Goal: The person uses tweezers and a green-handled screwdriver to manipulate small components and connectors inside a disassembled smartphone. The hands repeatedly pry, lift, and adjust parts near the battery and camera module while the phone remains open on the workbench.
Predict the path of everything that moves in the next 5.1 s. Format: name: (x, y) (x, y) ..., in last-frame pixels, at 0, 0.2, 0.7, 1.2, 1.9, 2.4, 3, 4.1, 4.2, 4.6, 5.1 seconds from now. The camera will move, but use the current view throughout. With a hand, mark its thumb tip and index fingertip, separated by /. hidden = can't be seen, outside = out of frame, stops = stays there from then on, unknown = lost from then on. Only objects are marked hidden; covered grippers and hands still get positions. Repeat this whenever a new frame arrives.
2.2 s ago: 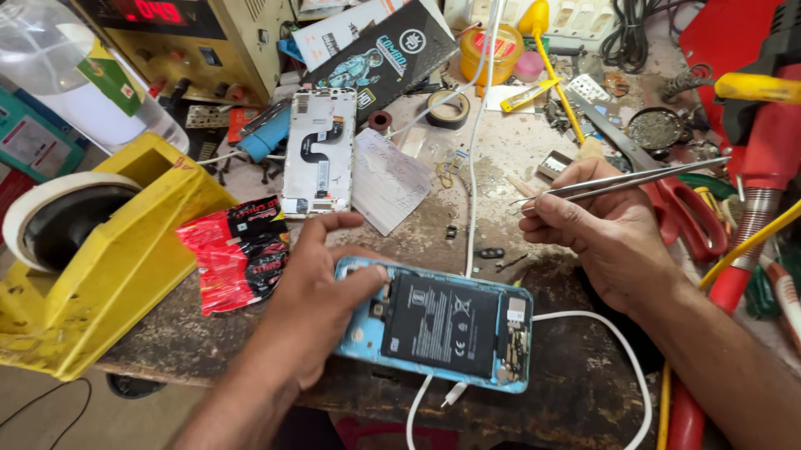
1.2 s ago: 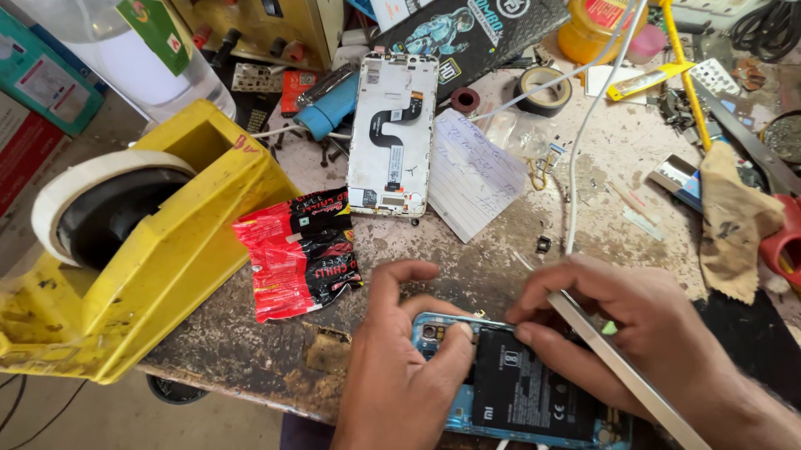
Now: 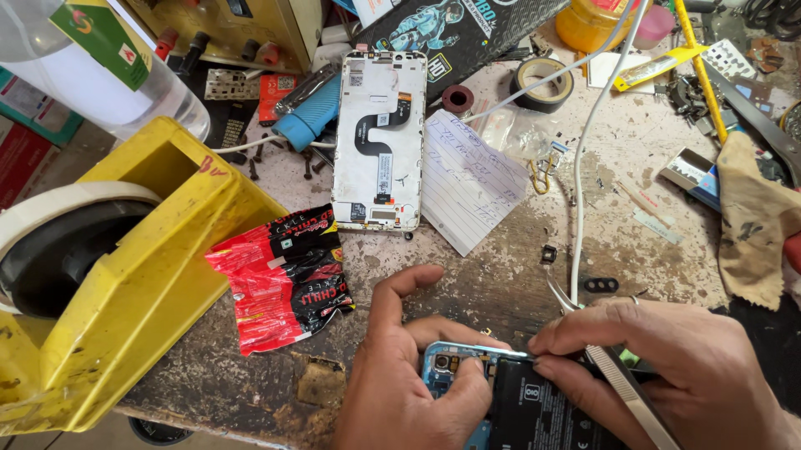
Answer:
opened blue smartphone with black battery: (532, 410) (532, 411) (530, 412) (529, 403) (573, 393) (563, 391) (562, 395) (560, 398) (560, 399) stops
metal tweezers: (619, 381) (620, 383) (618, 384) (670, 381) (681, 329) (668, 362) (667, 364) (671, 357) stops
left hand: (472, 365)/(435, 279) (471, 369)/(435, 283) (469, 371)/(433, 281) (477, 377)/(436, 281) (516, 353)/(468, 259) (514, 354)/(467, 265) (514, 356)/(469, 266) (509, 363)/(467, 273) (506, 364)/(467, 270) (505, 359)/(463, 272) (501, 349)/(456, 266)
right hand: (551, 369)/(556, 343) (549, 373)/(556, 345) (548, 373)/(554, 344) (592, 376)/(557, 334) (599, 349)/(596, 320) (576, 371)/(591, 353) (572, 372)/(591, 355) (562, 365)/(586, 350) (560, 365)/(584, 350) (557, 370)/(579, 350) (555, 372)/(576, 354)

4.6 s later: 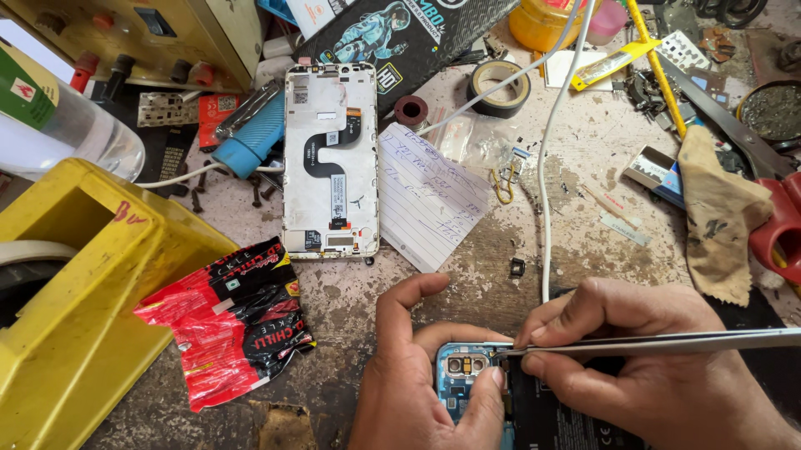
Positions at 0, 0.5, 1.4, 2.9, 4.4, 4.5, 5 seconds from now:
opened blue smartphone with black battery: (544, 410) (543, 412) (545, 415) (554, 411) (552, 342) stops
metal tweezers: (657, 344) (658, 348) (659, 350) (704, 290) (666, 303) stops
left hand: (488, 371)/(437, 282) (482, 361)/(429, 276) (484, 358)/(428, 278) (487, 362)/(458, 289) (497, 283)/(521, 262) (500, 282)/(522, 263) (508, 282)/(521, 269)
right hand: (543, 374)/(563, 351) (540, 377)/(559, 356) (540, 378)/(559, 357) (583, 335)/(595, 312) (575, 317)/(593, 300) stops

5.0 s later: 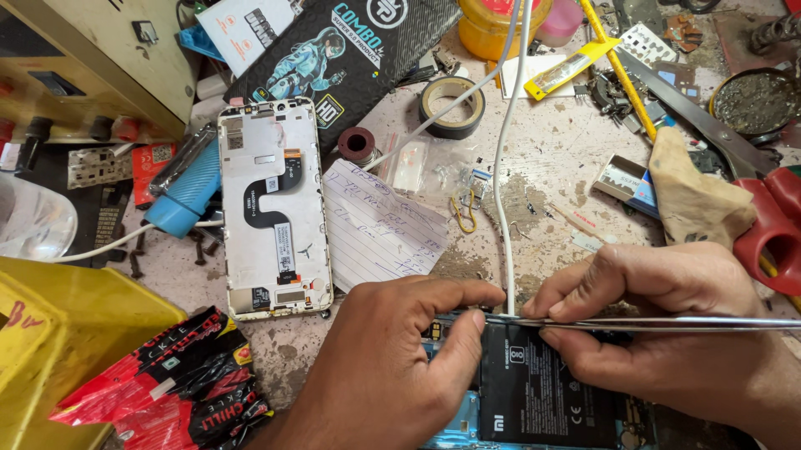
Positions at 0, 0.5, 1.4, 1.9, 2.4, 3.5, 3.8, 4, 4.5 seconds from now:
metal tweezers: (651, 324) (650, 355) (650, 350) (649, 337) stops
left hand: (477, 323)/(493, 303) (472, 330)/(497, 309) (468, 328)/(497, 300) (467, 332)/(496, 314) (462, 332)/(494, 314) (459, 337)/(488, 303) (456, 341)/(488, 313) (458, 341)/(488, 316) (459, 339)/(476, 296)

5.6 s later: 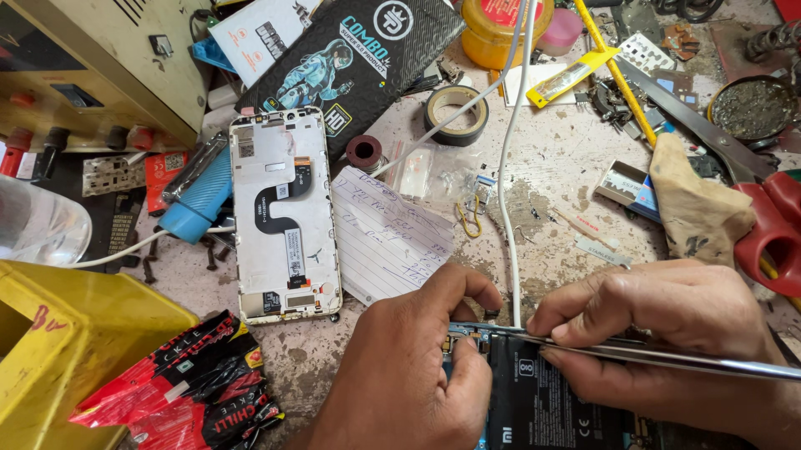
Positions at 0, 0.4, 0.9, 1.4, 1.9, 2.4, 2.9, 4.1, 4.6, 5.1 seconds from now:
metal tweezers: (655, 357) (653, 359) (652, 366) (650, 368) (650, 360) (642, 360) (636, 363) (637, 372) (642, 370) (645, 371)
left hand: (462, 348)/(487, 308) (461, 350)/(486, 307) (465, 351)/(486, 305) (467, 348)/(487, 290) (473, 342)/(443, 251) (478, 337)/(444, 250) (480, 345)/(447, 250) (482, 345)/(449, 249) (483, 346)/(451, 250) (488, 351)/(448, 253)
right hand: (563, 368)/(588, 344) (564, 369)/(577, 346) (553, 370)/(567, 343) (552, 369)/(567, 345) (554, 367)/(567, 343) (544, 368)/(554, 337) (534, 366)/(545, 336) (530, 368)/(540, 341) (538, 369)/(545, 343) (537, 371)/(548, 344)

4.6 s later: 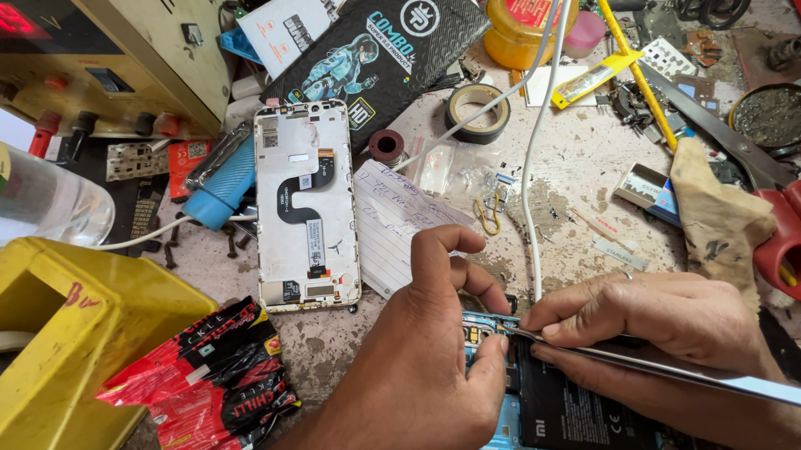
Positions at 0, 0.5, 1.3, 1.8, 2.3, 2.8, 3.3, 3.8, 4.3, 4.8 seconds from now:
metal tweezers: (663, 370) (666, 371) (648, 401) (666, 408) (669, 400) (669, 390) (669, 390) (740, 300) hidden hidden
left hand: (501, 342)/(470, 246) (505, 347)/(467, 248) (505, 350)/(479, 258) (508, 348)/(470, 251) (505, 353)/(469, 246) (508, 354)/(470, 244) (509, 356)/(472, 248) (501, 355)/(461, 238) (487, 354)/(453, 239) (501, 345)/(462, 236)
right hand: (555, 367)/(564, 340) (554, 368)/(567, 342) (579, 392)/(592, 366) (569, 387)/(583, 365) (567, 386)/(577, 361) (560, 378)/(571, 347) (559, 377)/(568, 347) (626, 312)/(644, 286) outside outside

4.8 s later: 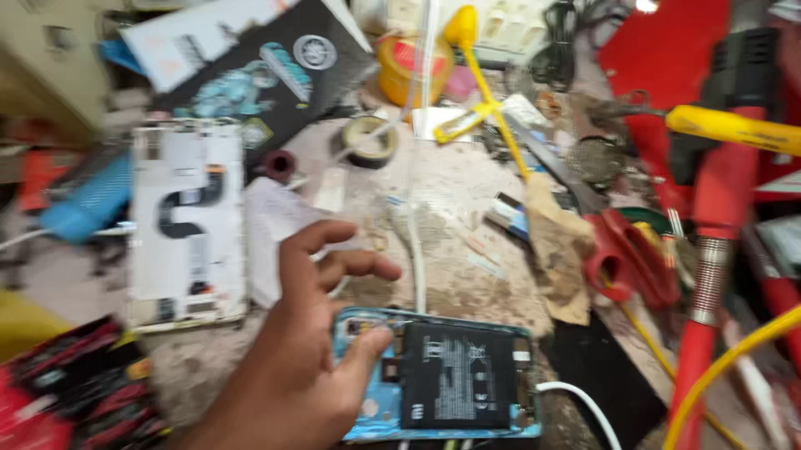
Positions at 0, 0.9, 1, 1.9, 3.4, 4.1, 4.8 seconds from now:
opened blue smartphone with black battery: (436, 375) (347, 298) (349, 311) (368, 312) (423, 381) stops
metal tweezers: hidden (498, 306) (511, 312) (489, 389) (474, 326) (466, 336) (452, 321)
green-handled screwdriver: hidden (448, 411) (445, 418) (467, 434) hidden hidden hidden
left hand: (389, 340)/(354, 240) (282, 257)/(215, 138) (280, 271)/(221, 152) (306, 284)/(249, 186) (385, 357)/(372, 329) (378, 354)/(364, 338) (366, 358)/(354, 270)
right hand: (722, 258)/(683, 251) (483, 346)/(481, 350) (485, 371)/(483, 368) (505, 409)/(500, 383) (455, 357)/(445, 330) (448, 358)/(446, 320) (445, 351)/(441, 318)

